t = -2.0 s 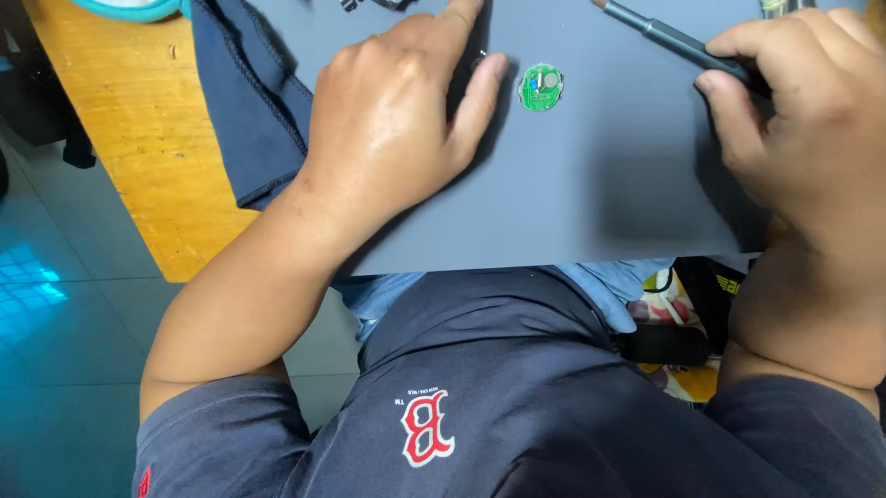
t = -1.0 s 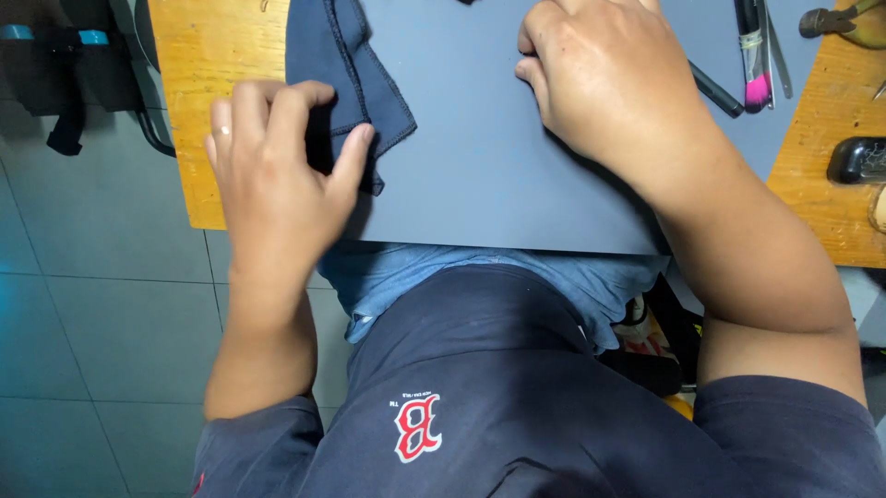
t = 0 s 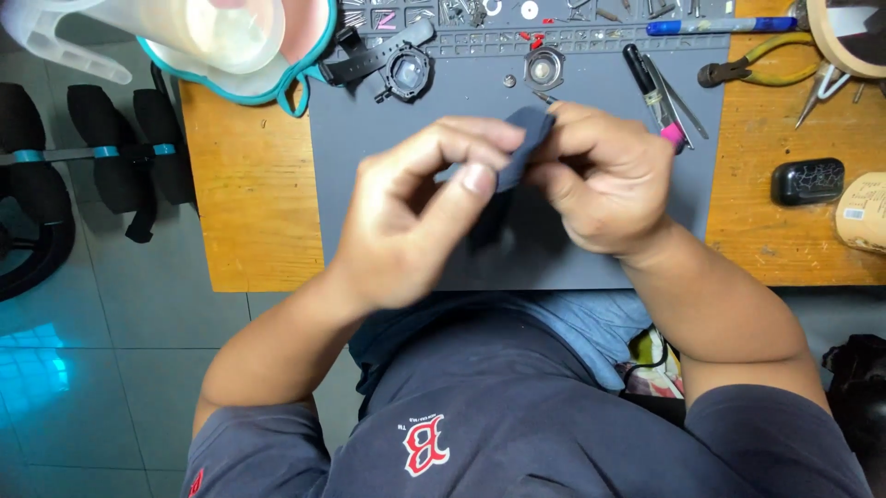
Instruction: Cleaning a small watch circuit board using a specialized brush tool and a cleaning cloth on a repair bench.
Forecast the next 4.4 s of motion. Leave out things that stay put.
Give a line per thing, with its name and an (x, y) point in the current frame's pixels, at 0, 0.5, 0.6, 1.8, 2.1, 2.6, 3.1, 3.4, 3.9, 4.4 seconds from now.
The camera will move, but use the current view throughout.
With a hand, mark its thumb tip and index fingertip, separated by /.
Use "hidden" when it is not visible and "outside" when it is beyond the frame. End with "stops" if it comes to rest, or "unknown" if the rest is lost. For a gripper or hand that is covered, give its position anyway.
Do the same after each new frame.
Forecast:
dark blue cleaning cloth: (509, 163) (538, 161) (536, 159) (489, 169) (489, 166) (486, 187) (500, 166) (499, 160) (483, 137) (507, 145)
left hand: (482, 173)/(503, 170) (522, 184)/(543, 154) (521, 184)/(540, 155) (502, 141)/(505, 153) (500, 143)/(504, 158) (516, 168)/(501, 162) (509, 159)/(500, 157) (502, 148)/(494, 142) (481, 128)/(466, 102) (492, 145)/(493, 127)
right hand: (533, 169)/(535, 161) (553, 170)/(549, 153) (551, 167)/(544, 151) (513, 158)/(494, 137) (509, 161)/(490, 132) (504, 169)/(485, 136) (516, 189)/(482, 124) (515, 164)/(486, 111) (503, 156)/(494, 95) (525, 162)/(523, 114)

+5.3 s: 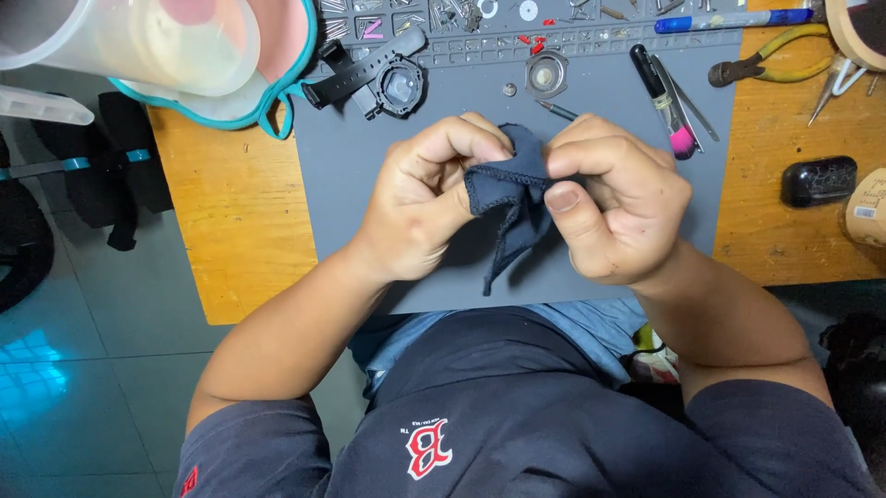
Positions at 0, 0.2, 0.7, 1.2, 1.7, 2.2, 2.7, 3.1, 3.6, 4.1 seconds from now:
dark blue cleaning cloth: (512, 196) (498, 202) (519, 203) (506, 204) (518, 202) (511, 201) (516, 223) (511, 197) (507, 209) (515, 189)
tiny silver metal watch part: hidden hidden hidden hidden hidden hidden (536, 194) (517, 187) (522, 189) (528, 190)
left hand: (499, 175)/(498, 161) (495, 179)/(497, 164) (521, 192)/(518, 179) (504, 183)/(501, 178) (513, 196)/(510, 190) (508, 190)/(506, 185) (516, 200)/(515, 203) (496, 198)/(497, 183) (499, 196)/(496, 190) (508, 201)/(502, 192)
right hand: (554, 175)/(546, 174) (560, 174)/(537, 177) (552, 173)/(544, 181) (553, 173)/(539, 179) (545, 177)/(538, 181) (536, 178)/(528, 177) (540, 186)/(548, 203) (577, 170)/(560, 165) (554, 199)/(557, 132) (582, 144)/(570, 132)

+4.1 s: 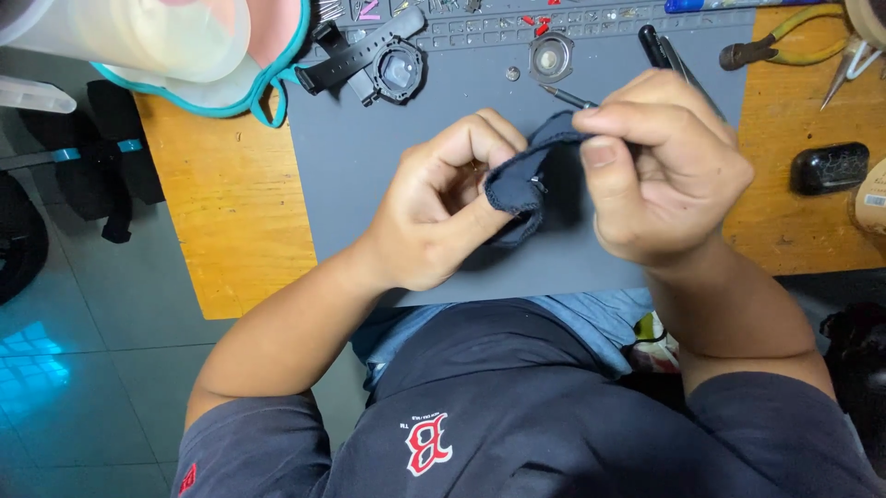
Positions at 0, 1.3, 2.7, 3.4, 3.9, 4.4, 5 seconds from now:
dark blue cleaning cloth: (523, 180) (539, 198) (532, 209) (506, 219) (518, 211) (522, 220) (541, 224)
tiny silver metal watch part: (537, 181) hidden (539, 211) (524, 200) (529, 202) (535, 204) (539, 218)
left hand: (517, 193)/(510, 183) (524, 214)/(526, 197) (542, 214)/(521, 199) (501, 203)/(510, 197) (527, 202)/(518, 207) (531, 209)/(525, 201) (520, 225)/(522, 216)
right hand: (595, 132)/(581, 118) (568, 191)/(563, 184) (563, 203)/(553, 191) (546, 211)/(547, 192) (550, 222)/(552, 212) (564, 215)/(559, 193) (707, 251)/(636, 249)

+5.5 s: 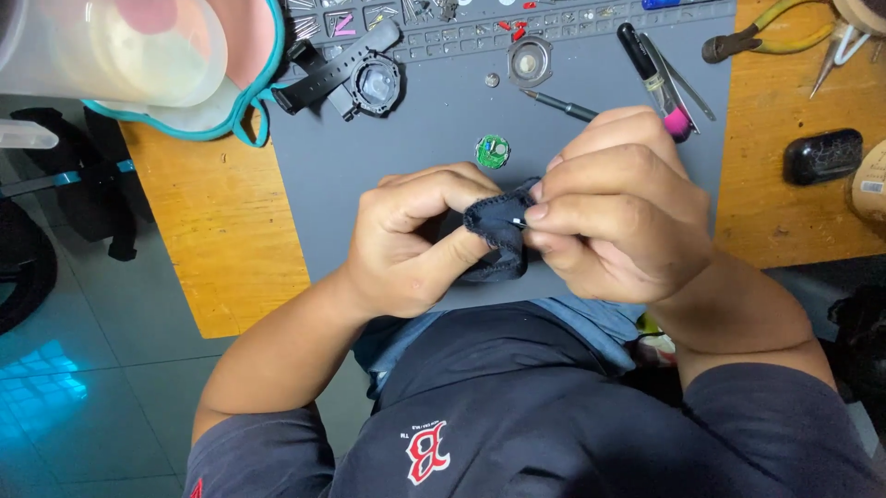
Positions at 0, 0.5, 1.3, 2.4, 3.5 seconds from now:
dark blue cleaning cloth: (497, 232) (510, 218) (319, 201) (291, 179) (291, 179)
tiny silver metal watch part: (516, 221) (535, 193) (554, 123) (528, 129) (501, 152)
left hand: (497, 228)/(498, 218) (483, 284)/(509, 159) (231, 159)/(240, 153) (505, 146)/(468, 137) (477, 141)/(479, 128)
right hand: (539, 237)/(534, 214) (552, 206)/(553, 190) (569, 101)/(611, 94) (541, 113)/(534, 118) (512, 149)/(508, 153)

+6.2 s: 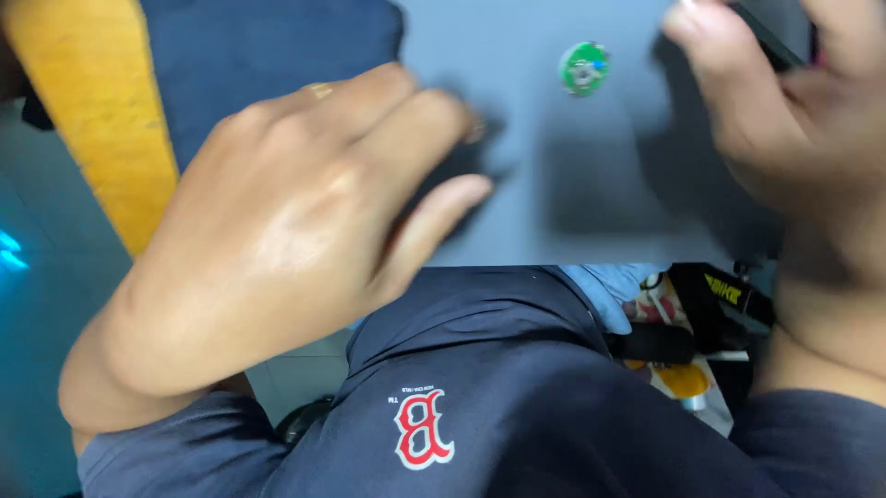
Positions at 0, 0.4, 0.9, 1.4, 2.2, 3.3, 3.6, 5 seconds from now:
dark blue cleaning cloth: (263, 58) (290, 141) (468, 220) (476, 265) (457, 270) (455, 315) (456, 307) (441, 227)
tiny silver metal watch part: hidden (544, 197) hidden hidden (448, 343) hidden hidden hidden
left hand: (484, 176)/(460, 143) (321, 226)/(311, 236) (398, 388)/(421, 362) (473, 392)/(483, 382) (423, 343)/(494, 318) (458, 372)/(434, 358) (438, 357)/(423, 343) (410, 256)/(466, 209)

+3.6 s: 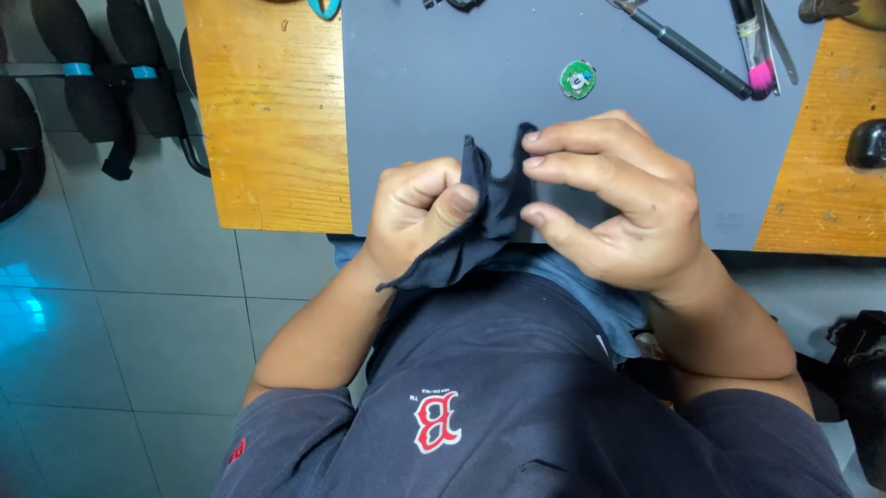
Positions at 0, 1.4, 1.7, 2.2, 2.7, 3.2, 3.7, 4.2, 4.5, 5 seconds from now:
dark blue cleaning cloth: (478, 219) (462, 168) (517, 181) (493, 204) (500, 174) (501, 171) (506, 143) (500, 133) (493, 131) (414, 109)
tiny silver metal watch part: hidden hidden hidden hidden hidden hidden hidden (497, 159) (561, 126) (644, 83)
left hand: (470, 190)/(455, 216) (450, 140)/(489, 121) (481, 183)/(503, 164) (491, 203)/(488, 215) (478, 182)/(474, 177) (491, 192)/(486, 196) (489, 181)/(489, 197) (484, 182)/(491, 197) (483, 197)/(481, 209) (354, 133)/(355, 105)
right hand: (523, 198)/(532, 171) (634, 198)/(632, 193) (617, 193)/(616, 191) (600, 193)/(594, 191) (565, 202)/(562, 194) (529, 209)/(532, 183) (511, 186)/(520, 176) (511, 158)/(512, 151) (499, 168)/(499, 161) (646, 82)/(649, 87)

